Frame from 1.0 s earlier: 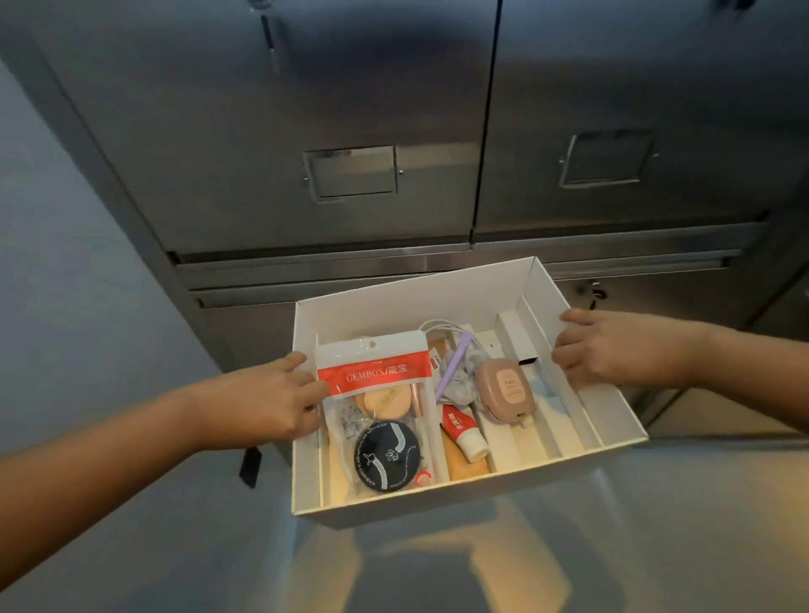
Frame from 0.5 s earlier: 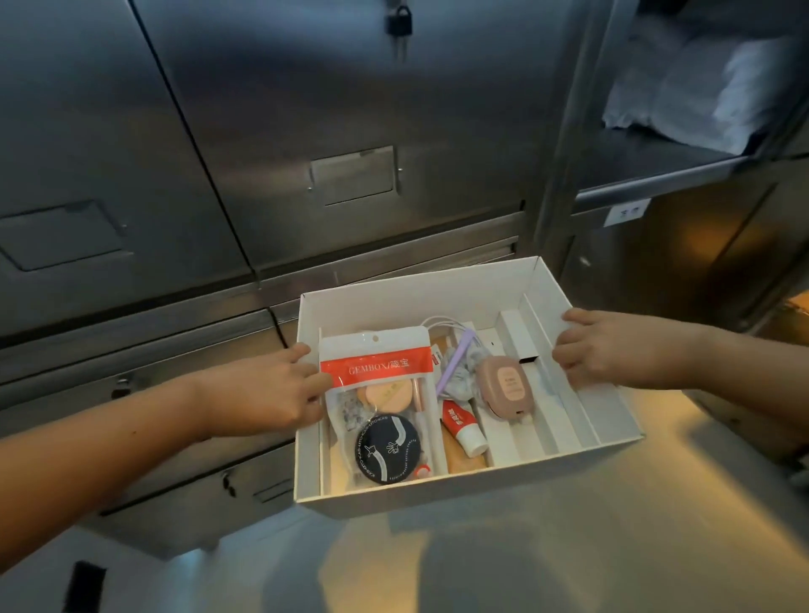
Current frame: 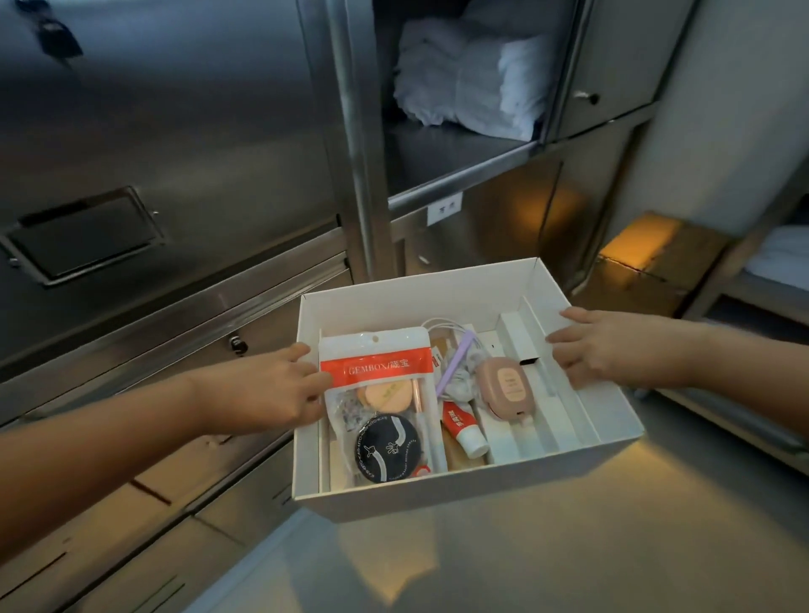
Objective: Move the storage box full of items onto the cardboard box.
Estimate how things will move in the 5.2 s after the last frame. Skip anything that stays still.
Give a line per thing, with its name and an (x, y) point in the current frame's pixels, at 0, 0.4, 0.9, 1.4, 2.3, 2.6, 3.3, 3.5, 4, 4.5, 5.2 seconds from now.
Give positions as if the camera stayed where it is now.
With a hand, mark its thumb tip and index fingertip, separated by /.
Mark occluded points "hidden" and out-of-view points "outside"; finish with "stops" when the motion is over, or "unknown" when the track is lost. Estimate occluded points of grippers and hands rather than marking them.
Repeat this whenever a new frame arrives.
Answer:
white storage box filled with small items: (446, 384) (531, 335) (611, 275) (713, 246) (686, 199) (684, 193) (681, 195) (675, 198) (663, 217) (661, 230) (664, 232)
left hand: (277, 411)/(298, 406) (398, 316)/(407, 319) (493, 245)/(508, 244) (579, 226)/(612, 225) (604, 180)/(616, 185) (593, 170)/(612, 173) (619, 188)/(627, 191) (610, 185)/(619, 191) (610, 202)/(619, 207) (609, 211)/(618, 216) (616, 213)/(633, 214)
right hand: (587, 368)/(559, 383) (666, 348)/(639, 359) (738, 303)/(727, 321) outside (774, 224)/(752, 223) (761, 220)/(742, 220) (754, 202)/(749, 206) (741, 212)/(734, 213) (716, 235)/(711, 235) (711, 251)/(706, 250) (710, 258)/(705, 257)

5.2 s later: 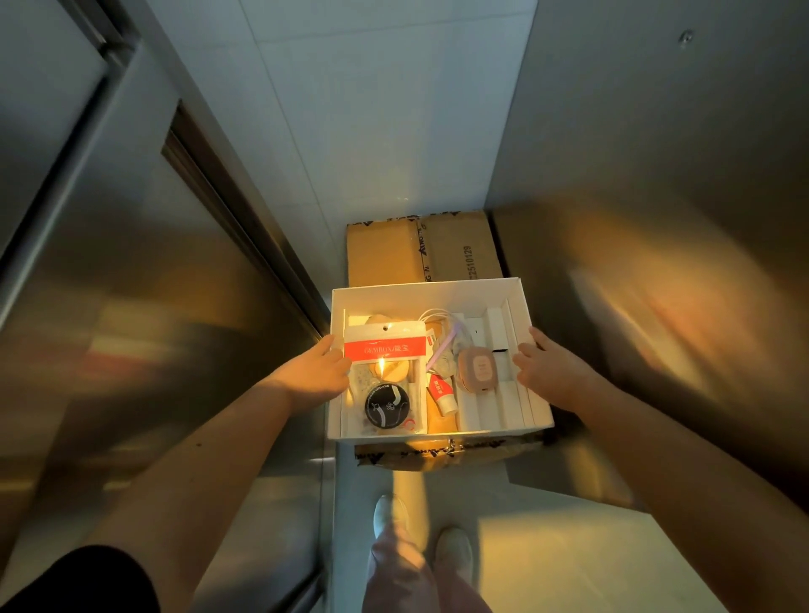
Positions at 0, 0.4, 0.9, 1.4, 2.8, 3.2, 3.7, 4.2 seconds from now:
white storage box filled with small items: (435, 360) (433, 361) (436, 364) (434, 359) (429, 305) (428, 276) (425, 248) (423, 231)
left hand: (322, 376)/(354, 349) (339, 385)/(349, 357) (389, 427)/(367, 372) (384, 447)/(370, 395) (397, 360)/(383, 322) (397, 327)/(382, 295) (393, 295)/(381, 262) (392, 273)/(382, 241)
right hand: (541, 380)/(527, 369) (539, 399)/(516, 382) (486, 428)/(493, 375) (481, 424)/(489, 370) (484, 360)/(466, 316) (482, 327)/(461, 288) (480, 295)/(457, 255) (478, 272)/(453, 235)

